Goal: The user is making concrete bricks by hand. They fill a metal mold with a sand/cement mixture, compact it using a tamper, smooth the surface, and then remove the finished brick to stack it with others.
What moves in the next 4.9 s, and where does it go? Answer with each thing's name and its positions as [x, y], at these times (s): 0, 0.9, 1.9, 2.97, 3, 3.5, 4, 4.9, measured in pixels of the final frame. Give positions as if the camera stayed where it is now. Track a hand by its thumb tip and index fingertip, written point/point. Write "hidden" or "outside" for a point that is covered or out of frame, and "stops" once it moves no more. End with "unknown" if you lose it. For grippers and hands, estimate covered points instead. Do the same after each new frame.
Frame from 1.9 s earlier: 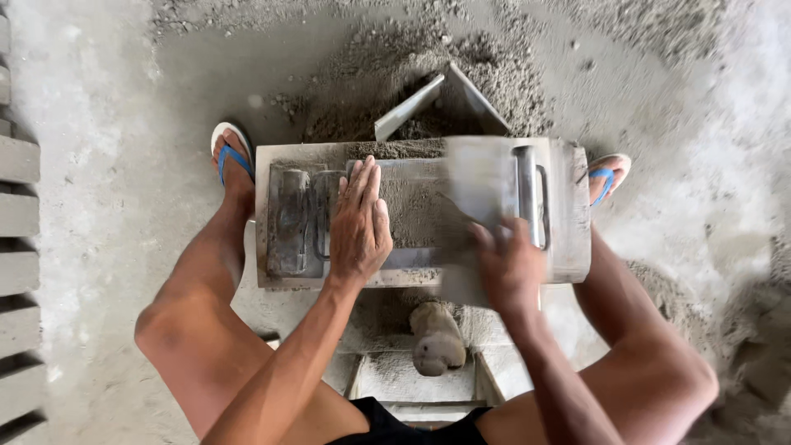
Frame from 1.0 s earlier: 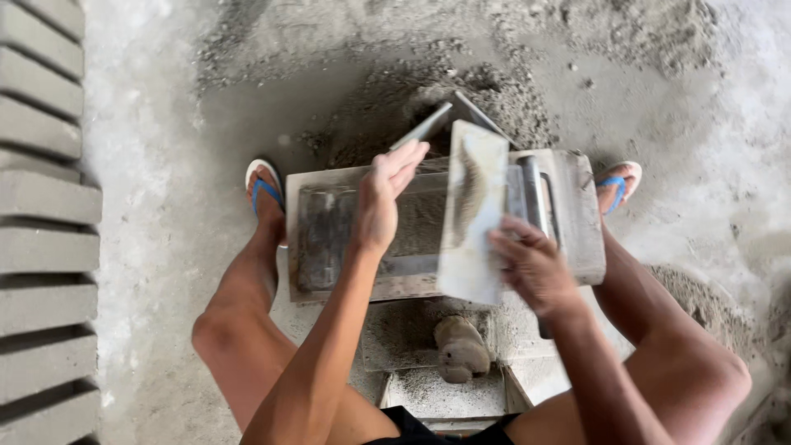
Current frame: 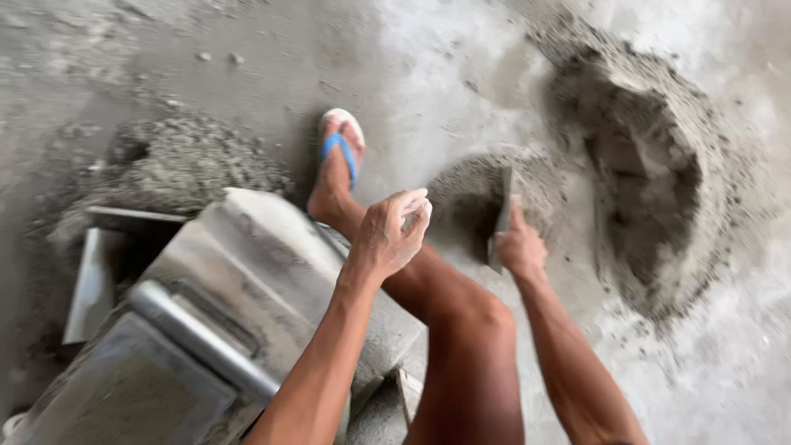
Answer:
thin flat metal scraper sheet: [503, 216] [484, 210] stops
metal press plate with raised ridge: hidden outside [101, 432] outside outside outside outside [107, 442]
steel tamper rod: [208, 344] [208, 344] [219, 360] outside outside outside outside outside
left hand: [427, 210]/[427, 201] outside outside outside outside outside outside outside
right hand: [505, 241]/[512, 206] outside [203, 384]/[229, 366] outside outside outside outside outside

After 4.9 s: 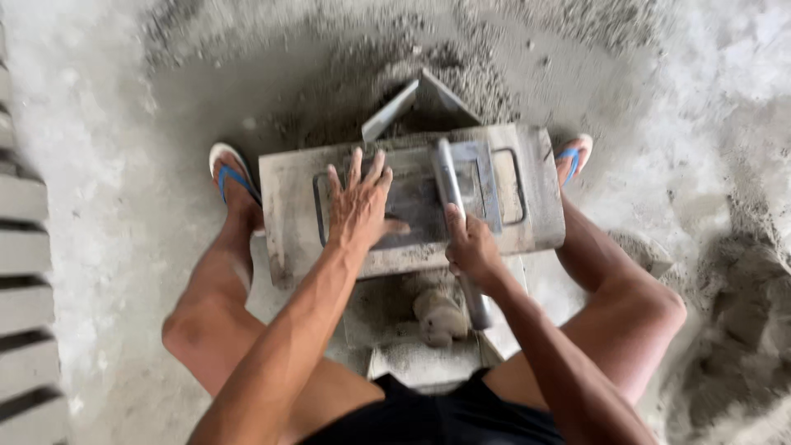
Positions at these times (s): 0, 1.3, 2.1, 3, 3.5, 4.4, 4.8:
rectangular metal brick mold with handles: [420, 198] [420, 198] [420, 198] [420, 198] [425, 208] [449, 298] [463, 331]
metal press plate with raised ridge: [418, 200] [416, 202] [409, 208] [413, 200] [426, 202] [453, 301] [466, 341]
steel tamper rod: [461, 235] [462, 231] [451, 228] [436, 248] [553, 187] [536, 179] [536, 179]
left hand: [406, 238]/[388, 180] [401, 243]/[382, 185] [388, 245]/[375, 191] [395, 242]/[377, 188] [330, 171]/[326, 179] [374, 226]/[361, 232] [363, 304]/[370, 325]
right hand: [456, 211]/[447, 237] [455, 219]/[447, 246] [443, 221]/[437, 248] [437, 239]/[430, 266] [540, 180]/[560, 199] [554, 279]/[545, 280] [565, 283]/[554, 299]

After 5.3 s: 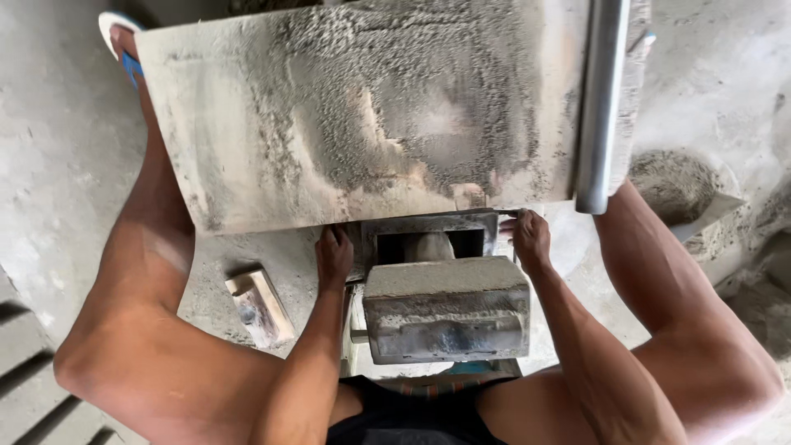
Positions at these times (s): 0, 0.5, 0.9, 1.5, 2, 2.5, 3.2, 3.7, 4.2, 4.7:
metal press plate with raised ridge: [447, 334] [461, 337] [457, 327] [236, 175] [188, 114] [204, 130] stops
fresh gray concrete brick: [445, 294] [445, 294] [445, 294] [445, 294] [445, 294] [445, 294] [435, 263] hidden hidden hidden
left hand: [337, 236]/[342, 241] [485, 398]/[451, 341] [489, 379]/[471, 332] [247, 185]/[189, 174] [195, 112]/[138, 110] [272, 233]/[295, 243] [295, 228]/[350, 214] unknown
right hand: [522, 220]/[512, 224] [579, 395]/[582, 347] [561, 417]/[584, 371] [325, 247]/[305, 226] [203, 77]/[190, 14] [605, 265]/[579, 240] [525, 223]/[488, 229] unknown

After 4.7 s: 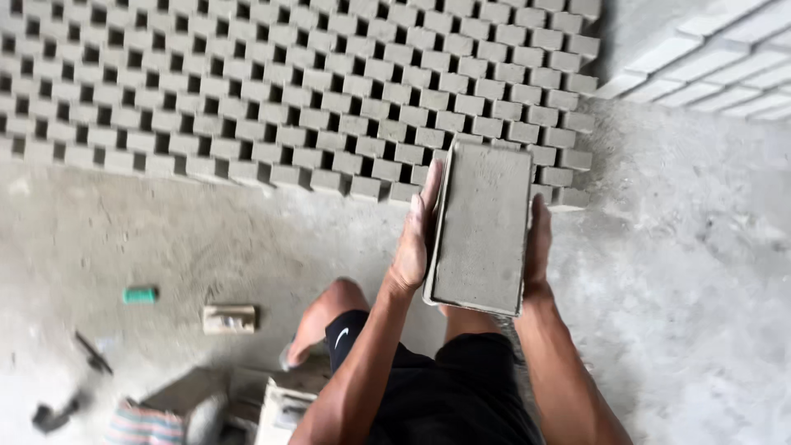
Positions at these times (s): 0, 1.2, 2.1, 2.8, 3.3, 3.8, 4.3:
fresh gray concrete brick: [482, 226] [447, 209] [448, 218] [449, 163] hidden hidden hidden
dark speckled rectangular base plate: hidden [420, 212] [422, 225] [457, 240] [256, 253] outside outside
left hand: [417, 209]/[435, 175] [430, 208]/[431, 204] [427, 222]/[425, 223] [431, 203]/[444, 207] [213, 346]/[215, 341] outside outside
right hand: [532, 203]/[496, 195] [458, 206]/[453, 202] [458, 222]/[452, 219] [476, 199]/[479, 192] [251, 240]/[251, 215] outside outside

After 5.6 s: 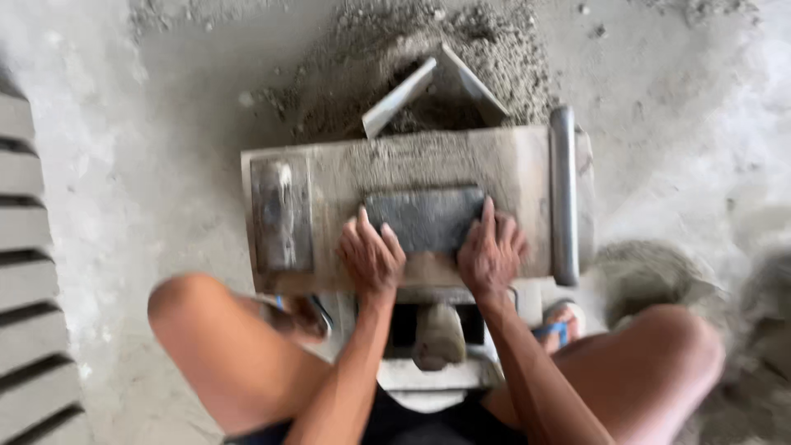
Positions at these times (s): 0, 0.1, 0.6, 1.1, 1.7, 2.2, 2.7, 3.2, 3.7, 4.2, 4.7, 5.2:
rectangular metal brick mold with handles: [439, 328] [439, 328] [439, 328] [442, 329] [445, 314] [437, 215] stops
dark speckled rectangular base plate: [424, 220] [427, 239] [428, 225] [428, 225] [428, 225] hidden hidden hidden hidden hidden hidden hidden
metal scoop plate with folded edge: [399, 98] [399, 98] [399, 98] [399, 98] [399, 98] [399, 98] [414, 68] [411, 12] [349, 88] [368, 80] [350, 13] [366, 99]
metal scoop plate with folded edge: [472, 85] [472, 85] [472, 85] [472, 85] [472, 85] [472, 85] [460, 66] [474, 21] [465, 71] [456, 86] [513, 33] [525, 71]
left hand: [387, 241]/[364, 224] [385, 249]/[363, 232] [372, 318]/[371, 329] [366, 314]/[359, 320] [307, 296]/[303, 299] [306, 191]/[312, 193] [409, 94]/[397, 93] [397, 38]/[396, 46] [348, 103]/[342, 112] [371, 98]/[372, 108] [361, 55]/[364, 69] [365, 142]/[359, 126]
right hand: [480, 239]/[490, 213] [486, 244]/[494, 220] [505, 317]/[504, 322] [514, 325]/[520, 321] [569, 291]/[552, 305] [551, 179]/[543, 190] [469, 90]/[477, 82] [487, 32]/[485, 30] [464, 82]/[474, 100] [452, 94]/[450, 113] [502, 80]/[503, 72] [537, 115]/[524, 150]

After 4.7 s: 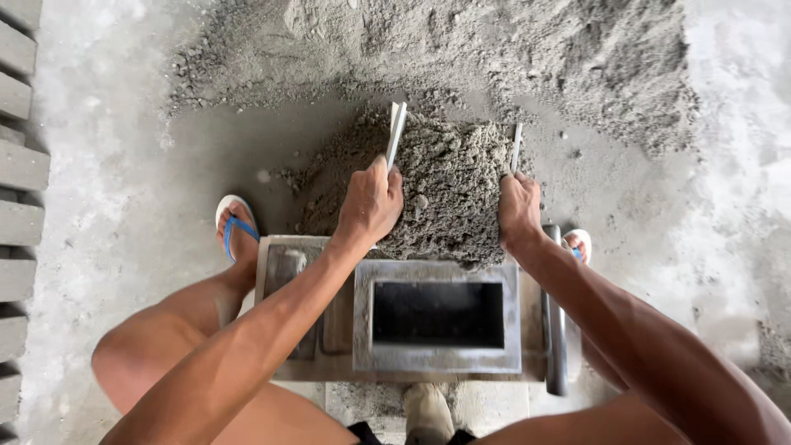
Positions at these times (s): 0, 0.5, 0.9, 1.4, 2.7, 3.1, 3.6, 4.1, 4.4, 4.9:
metal scoop plate with folded edge: [392, 148] [401, 205] [439, 230] [419, 233] [398, 245] [406, 281] [444, 300] [385, 280] [377, 270] [369, 246]
metal scoop plate with folded edge: [515, 161] [531, 199] [491, 262] [467, 305] [438, 281] [477, 285] [447, 334] [479, 284] [526, 292] [536, 289]
left hand: [396, 178]/[394, 185] [396, 256]/[389, 238] [423, 256]/[416, 251] [391, 274]/[398, 271] [386, 322]/[380, 297] [400, 360]/[392, 329] [412, 319]/[442, 308] [387, 359]/[379, 323] [392, 353]/[376, 320] [345, 315]/[369, 283]
right hand: [506, 197]/[505, 187] [545, 253]/[533, 279] [534, 315]/[517, 309] [513, 316]/[504, 310] [484, 315]/[452, 309] [509, 363]/[502, 321] [500, 355]/[486, 353] [524, 347]/[493, 313] [535, 388]/[528, 347] [567, 354]/[565, 363]

